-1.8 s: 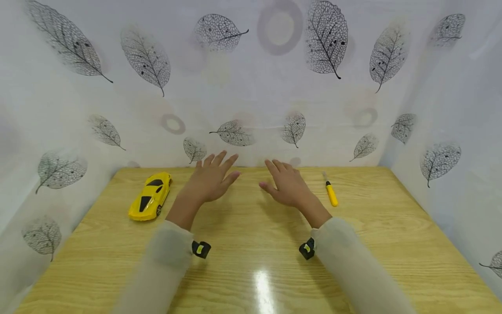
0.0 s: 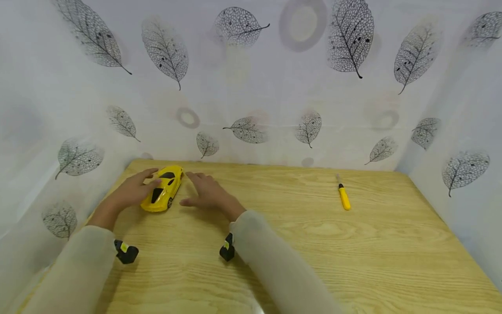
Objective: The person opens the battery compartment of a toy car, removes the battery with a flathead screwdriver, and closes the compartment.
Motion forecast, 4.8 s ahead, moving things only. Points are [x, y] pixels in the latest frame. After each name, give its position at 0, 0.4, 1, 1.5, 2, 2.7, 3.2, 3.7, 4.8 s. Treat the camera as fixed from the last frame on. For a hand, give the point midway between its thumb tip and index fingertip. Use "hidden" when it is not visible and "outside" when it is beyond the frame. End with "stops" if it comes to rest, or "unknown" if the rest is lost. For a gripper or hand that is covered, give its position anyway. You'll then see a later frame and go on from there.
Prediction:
yellow toy car: [163, 188] [166, 186] [165, 185] [168, 186] [175, 184] [185, 186] [193, 187] [207, 187] [238, 187]
left hand: [159, 174] [157, 178] [155, 183] [157, 185] [163, 182] [174, 183] [182, 184] [194, 184] [227, 185]
right hand: [182, 187] [170, 189] [165, 192] [168, 192] [174, 189] [184, 190] [190, 191] [203, 192] [239, 191]

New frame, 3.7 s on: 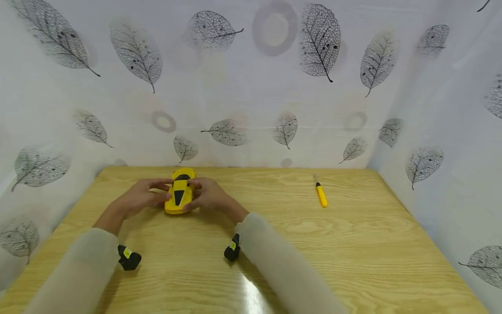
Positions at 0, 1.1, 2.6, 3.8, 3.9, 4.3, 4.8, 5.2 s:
yellow toy car: [180, 190] [214, 190] [260, 195] stops
left hand: [172, 189] [207, 188] [251, 195] [251, 194] [251, 194] [252, 194] [248, 187] [253, 177]
right hand: [181, 197] [219, 194] [266, 201] [305, 185] [301, 184] [279, 190] [259, 204] [253, 210]

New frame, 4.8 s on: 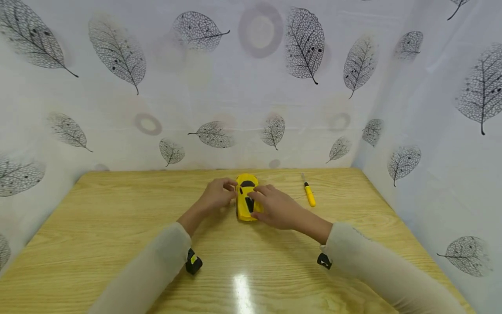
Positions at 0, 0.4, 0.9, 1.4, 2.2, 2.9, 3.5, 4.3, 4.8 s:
yellow toy car: [248, 196] [248, 196] [249, 197] [251, 197] [250, 198] [250, 199] [250, 201] [247, 212] [246, 213]
left hand: [237, 189] [242, 179] [251, 181] [248, 185] [239, 193] [239, 198] [237, 204] [233, 216] [231, 219]
right hand: [249, 206] [242, 212] [245, 215] [251, 215] [265, 207] [261, 203] [261, 204] [261, 214] [261, 216]

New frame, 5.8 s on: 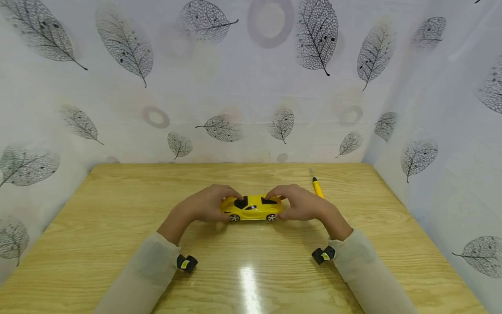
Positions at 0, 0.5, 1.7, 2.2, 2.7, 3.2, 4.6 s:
yellow toy car: [252, 208] [252, 207] [252, 200] [251, 200] [251, 200] [250, 200] [246, 198]
left hand: [237, 211] [235, 208] [232, 194] [231, 195] [231, 194] [228, 197] [224, 189]
right hand: [270, 208] [271, 206] [274, 192] [275, 192] [275, 195] [274, 193] [272, 191]

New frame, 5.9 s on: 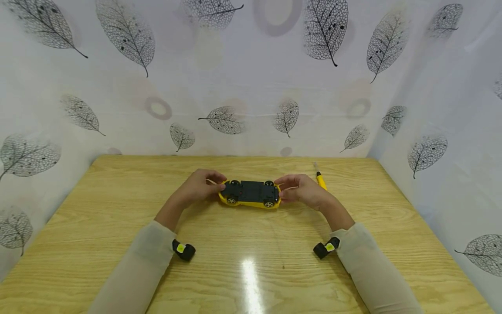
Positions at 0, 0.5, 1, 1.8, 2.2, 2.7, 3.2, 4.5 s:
left hand: [224, 184] [225, 183] [226, 180] [239, 184] [246, 195] [244, 198] [241, 198] [236, 189]
right hand: [277, 189] [278, 190] [278, 190] [269, 183] [261, 189] [258, 197] [256, 202] [247, 210]

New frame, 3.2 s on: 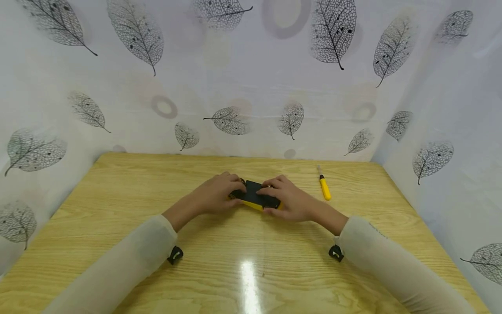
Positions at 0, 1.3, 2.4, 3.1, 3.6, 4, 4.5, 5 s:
left hand: [244, 199] [239, 190] [241, 189] [241, 186] [238, 178] [237, 184] stops
right hand: [259, 203] [251, 211] [248, 219] [246, 219] [246, 218] [246, 218] [246, 218] [250, 204]

